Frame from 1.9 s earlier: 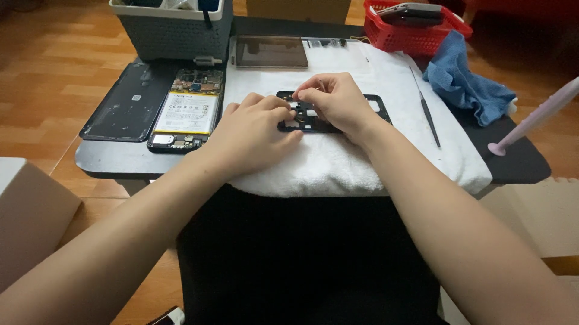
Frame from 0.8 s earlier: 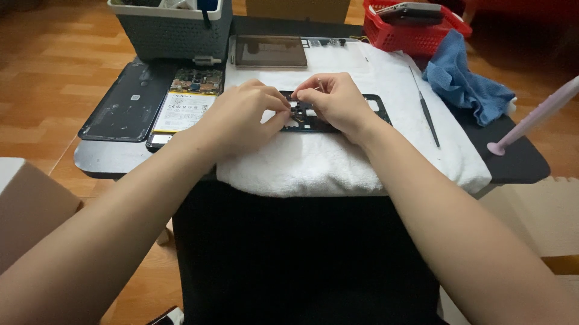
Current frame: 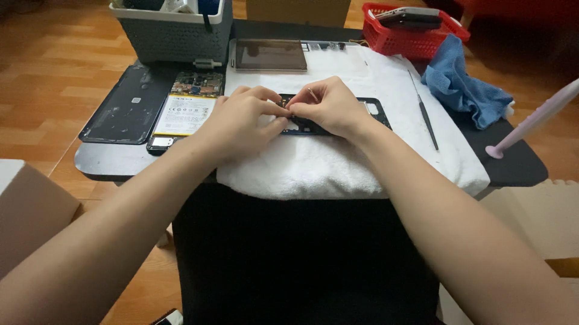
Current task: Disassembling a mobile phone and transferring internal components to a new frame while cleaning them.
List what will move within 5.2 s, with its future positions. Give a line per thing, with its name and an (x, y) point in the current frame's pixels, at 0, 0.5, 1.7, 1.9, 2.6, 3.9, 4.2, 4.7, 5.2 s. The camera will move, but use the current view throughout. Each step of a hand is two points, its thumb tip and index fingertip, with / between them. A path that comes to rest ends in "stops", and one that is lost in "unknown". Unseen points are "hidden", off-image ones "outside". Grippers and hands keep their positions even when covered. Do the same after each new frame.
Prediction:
left hand: (282, 124)/(284, 119) (282, 110)/(290, 107) (289, 113)/(277, 90) (288, 113)/(275, 91) (291, 110)/(271, 84) (291, 111)/(272, 85) (289, 112)/(272, 86) (287, 103)/(273, 85) (244, 77)/(248, 63)

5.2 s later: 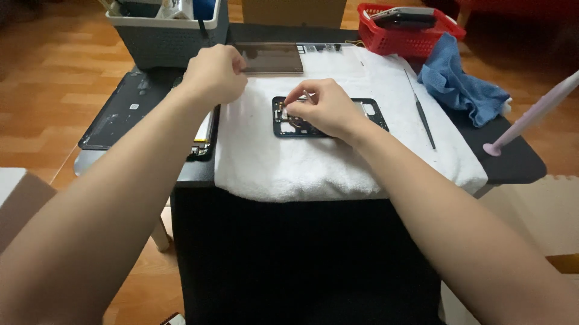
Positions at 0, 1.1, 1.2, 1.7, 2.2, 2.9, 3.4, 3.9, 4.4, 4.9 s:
small thin metal screwdriver: (307, 96) (316, 87) (316, 87) (316, 88) (314, 86) (310, 84) (292, 87) (297, 85) stops
left hand: (240, 80)/(244, 67) (231, 77)/(239, 53) (231, 82)/(239, 53) (226, 75)/(232, 60) (234, 54)/(235, 47) (278, 102)/(279, 98) (275, 102)/(278, 95) (275, 95)/(275, 83) (281, 97)/(279, 86) (284, 96)/(279, 87)
right hand: (288, 108)/(287, 110) (299, 95)/(293, 104) (298, 94)/(293, 103) (299, 95)/(295, 103) (300, 84)/(293, 94) (309, 77)/(303, 81) (294, 65)/(292, 83) (300, 68)/(295, 82) stops

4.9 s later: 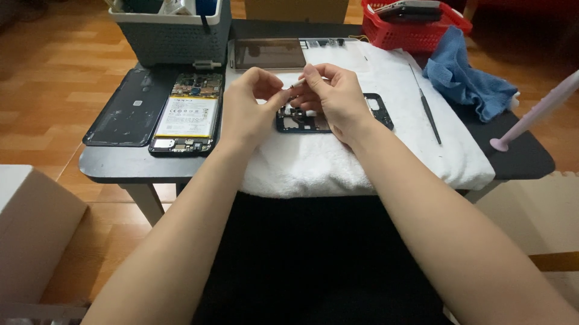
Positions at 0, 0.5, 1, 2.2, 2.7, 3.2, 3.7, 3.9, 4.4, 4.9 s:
left hand: (288, 93)/(283, 83) (287, 92)/(281, 83) (286, 91)/(281, 83) (287, 90)/(285, 80) (289, 92)/(285, 77) (272, 93)/(278, 86) (283, 106)/(281, 84) (284, 108)/(281, 85) stops
right hand: (305, 64)/(299, 79) (302, 64)/(297, 82) (298, 66)/(296, 81) (300, 63)/(294, 81) (302, 62)/(295, 82) (301, 62)/(300, 84) (284, 80)/(288, 95) (284, 81)/(289, 95) (289, 79)/(291, 98) (292, 81)/(292, 99)

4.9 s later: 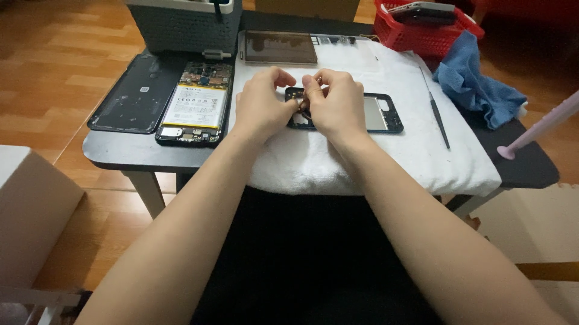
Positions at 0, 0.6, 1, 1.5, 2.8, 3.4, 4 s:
small thin metal screwdriver: (312, 88) (313, 88) (314, 88) (313, 88) (314, 88) (304, 83) (305, 78)
left hand: (297, 104)/(294, 84) (297, 103)/(294, 84) (296, 105)/(296, 86) (295, 104)/(297, 86) (296, 103)/(295, 85) (291, 101)/(297, 92) (300, 105)/(296, 99)
right hand: (305, 75)/(304, 94) (303, 76)/(303, 95) (310, 73)/(304, 95) (307, 72)/(304, 93) (301, 73)/(302, 94) (299, 89)/(300, 97) (293, 80)/(309, 99)

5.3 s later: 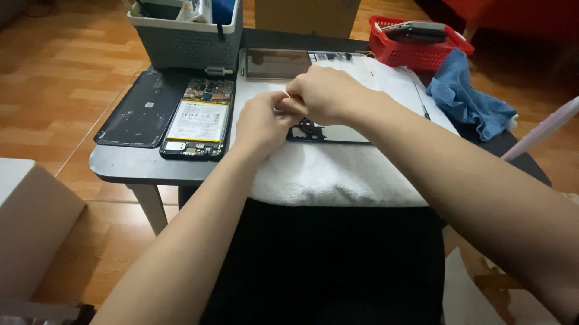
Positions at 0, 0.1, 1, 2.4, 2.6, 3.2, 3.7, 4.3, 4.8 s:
left hand: (298, 119)/(297, 108) (296, 116)/(300, 111) (302, 116)/(302, 110) (301, 121)/(300, 118) (298, 121)/(298, 117) (297, 123)/(296, 117) (292, 114)/(296, 101) (291, 112)/(289, 91) (291, 113)/(291, 94)
right hand: (287, 98)/(302, 111) (293, 98)/(307, 111) (295, 93)/(306, 114) (293, 105)/(309, 115) (292, 106)/(308, 115) (292, 105)/(308, 116) (320, 81)/(327, 96) (357, 62)/(353, 49) (348, 64)/(347, 60)

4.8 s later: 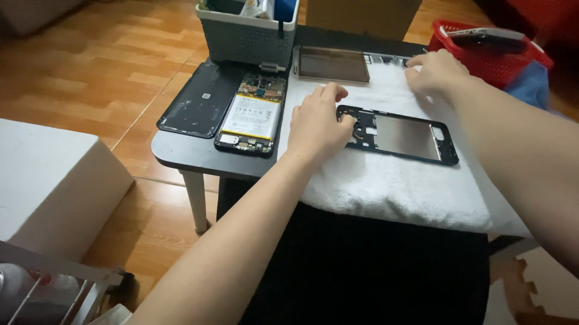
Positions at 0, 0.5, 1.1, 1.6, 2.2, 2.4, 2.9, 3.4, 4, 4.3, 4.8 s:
small thin metal screwdriver: hidden (428, 52) (384, 65) hidden hidden hidden (406, 73) (403, 76) stops
small black camera module: (405, 62) (407, 80) (387, 57) (369, 77) (372, 92) (373, 92) hidden hidden hidden hidden hidden
blue microfiber cloth: (530, 86) (530, 86) (530, 86) (530, 86) (516, 75) (422, 90) (430, 108) stops
left hand: (345, 116)/(346, 97) (344, 117)/(346, 100) (384, 52)/(378, 65) (361, 73)/(362, 70) (366, 90)/(369, 87) (370, 91)/(371, 86) (367, 93)/(372, 81) (366, 97)/(374, 87) stops
right hand: (409, 69)/(407, 65) (405, 79)/(415, 80) (389, 53)/(397, 62) (512, 51)/(522, 48) (565, 24)/(560, 43) (409, 72)/(409, 74) (366, 90)/(373, 93) (373, 96)/(371, 97) (374, 96)/(371, 99) (369, 102)/(371, 99) (370, 101)/(369, 99)

